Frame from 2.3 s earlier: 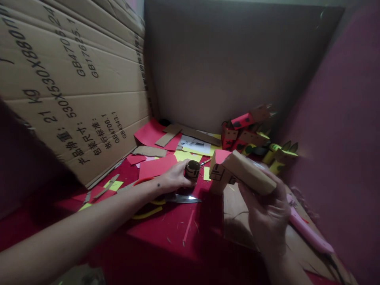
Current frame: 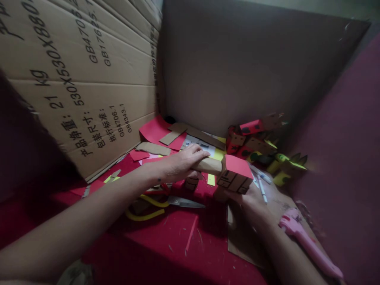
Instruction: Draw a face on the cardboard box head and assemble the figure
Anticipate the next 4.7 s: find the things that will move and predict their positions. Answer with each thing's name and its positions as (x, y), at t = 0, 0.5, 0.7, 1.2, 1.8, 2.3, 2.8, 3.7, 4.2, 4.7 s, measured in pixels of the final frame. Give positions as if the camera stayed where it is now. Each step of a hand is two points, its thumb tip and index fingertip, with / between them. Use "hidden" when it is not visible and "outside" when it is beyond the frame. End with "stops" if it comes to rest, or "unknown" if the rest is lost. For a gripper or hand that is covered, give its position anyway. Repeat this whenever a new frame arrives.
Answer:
long plain cardboard tube: (207, 165) (208, 165) (208, 165) (206, 164) (207, 161) (207, 161) (202, 149) (226, 218) (248, 255) (273, 265)
left hand: (200, 173)/(212, 160) (208, 167)/(210, 150) (208, 169)/(211, 152) (201, 150)/(203, 138) (202, 164)/(206, 146) (202, 157)/(204, 148) (196, 145)/(197, 144) (229, 203)/(222, 196) (259, 247)/(238, 223) outside/(274, 237)
right hand: (223, 188)/(227, 170) (223, 188)/(225, 178) (222, 188)/(225, 177) (223, 188)/(225, 174) (222, 190)/(223, 183) (222, 191)/(224, 183) (223, 192)/(226, 183) (220, 231)/(231, 196) (246, 279)/(250, 234) (276, 284)/(274, 242)

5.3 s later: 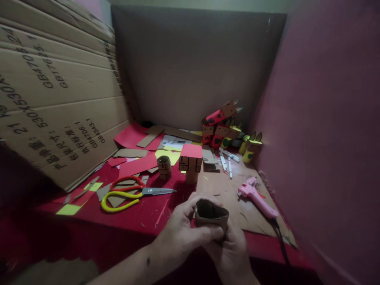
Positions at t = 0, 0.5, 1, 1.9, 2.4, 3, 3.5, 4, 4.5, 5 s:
long plain cardboard tube: (211, 220) (200, 213) (198, 211) (202, 207) (199, 203) (197, 198) (193, 194) (189, 191) (181, 190) (183, 191)
left hand: (224, 235)/(220, 209) (216, 228)/(210, 206) (212, 224)/(204, 194) (206, 213)/(206, 223) (207, 212)/(205, 223) (199, 200)/(196, 216) (193, 186)/(198, 196) (182, 183)/(182, 190) (175, 185)/(177, 175) (171, 204)/(178, 182)

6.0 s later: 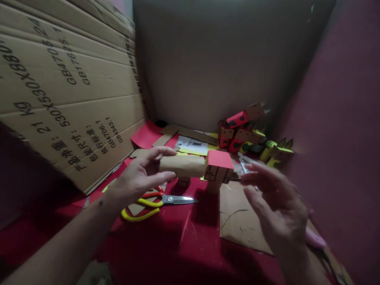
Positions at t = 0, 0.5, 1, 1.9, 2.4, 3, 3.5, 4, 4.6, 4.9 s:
long plain cardboard tube: (183, 166) (189, 157) (189, 159) (191, 161) stops
left hand: (178, 176)/(177, 157) (181, 163)/(184, 149) (183, 165)/(187, 151) (184, 168)/(188, 155) (186, 167)/(190, 154) (186, 171)/(190, 151) (186, 173)/(191, 151) (187, 176)/(191, 150) stops
right hand: (241, 188)/(248, 165) (221, 176)/(227, 148) (219, 177)/(226, 151) (219, 177)/(227, 151) (221, 177)/(229, 152) (211, 180)/(214, 171) (211, 183)/(214, 176) (209, 187)/(213, 181) (207, 187)/(213, 176) (209, 187)/(213, 176)

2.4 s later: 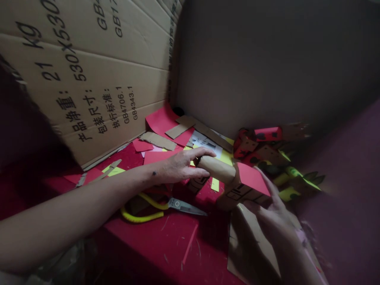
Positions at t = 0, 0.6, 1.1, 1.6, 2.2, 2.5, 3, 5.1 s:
left hand: (209, 174)/(216, 159) (208, 179)/(217, 156) (205, 180)/(218, 156) (206, 184)/(218, 155) (205, 185)/(216, 154) (206, 184)/(215, 153) (212, 181)/(215, 145) (207, 177)/(212, 149)
right hand: (244, 196)/(257, 169) (232, 197)/(236, 187) (227, 199)/(231, 191) (224, 202)/(228, 195) (223, 202)/(230, 190) (225, 203)/(231, 190) (225, 203)/(232, 196) (230, 200)/(232, 186)

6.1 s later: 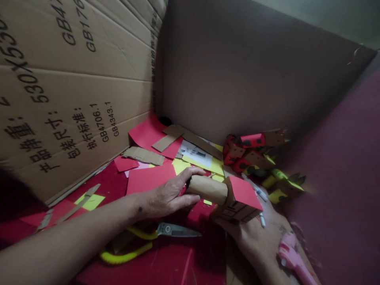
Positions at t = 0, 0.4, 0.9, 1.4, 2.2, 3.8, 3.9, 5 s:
long plain cardboard tube: (208, 189) (208, 188) (208, 189) (207, 188) (208, 188) (204, 180) (199, 170) (191, 162)
left hand: (198, 198)/(205, 177) (198, 197)/(205, 172) (199, 199)/(202, 166) (196, 201)/(200, 164) (199, 201)/(204, 165) (202, 189)/(197, 169) (198, 177)/(192, 162) (181, 158)/(191, 164)

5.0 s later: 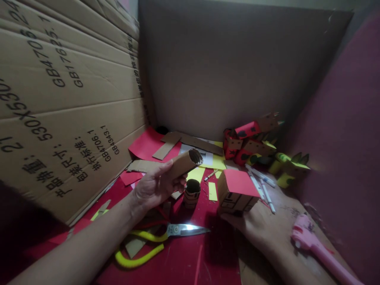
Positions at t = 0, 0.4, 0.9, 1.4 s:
long plain cardboard tube: (185, 164) (177, 161) (281, 275) (282, 274)
cardboard box head with red top and neck: (237, 192) (195, 220) stops
left hand: (174, 162)/(186, 165) (164, 160)/(179, 163) (250, 260)/(270, 265) (169, 243)/(163, 209)
right hand: (226, 211)/(229, 203) (249, 207)/(249, 183) outside/(262, 208) (271, 274)/(257, 259)

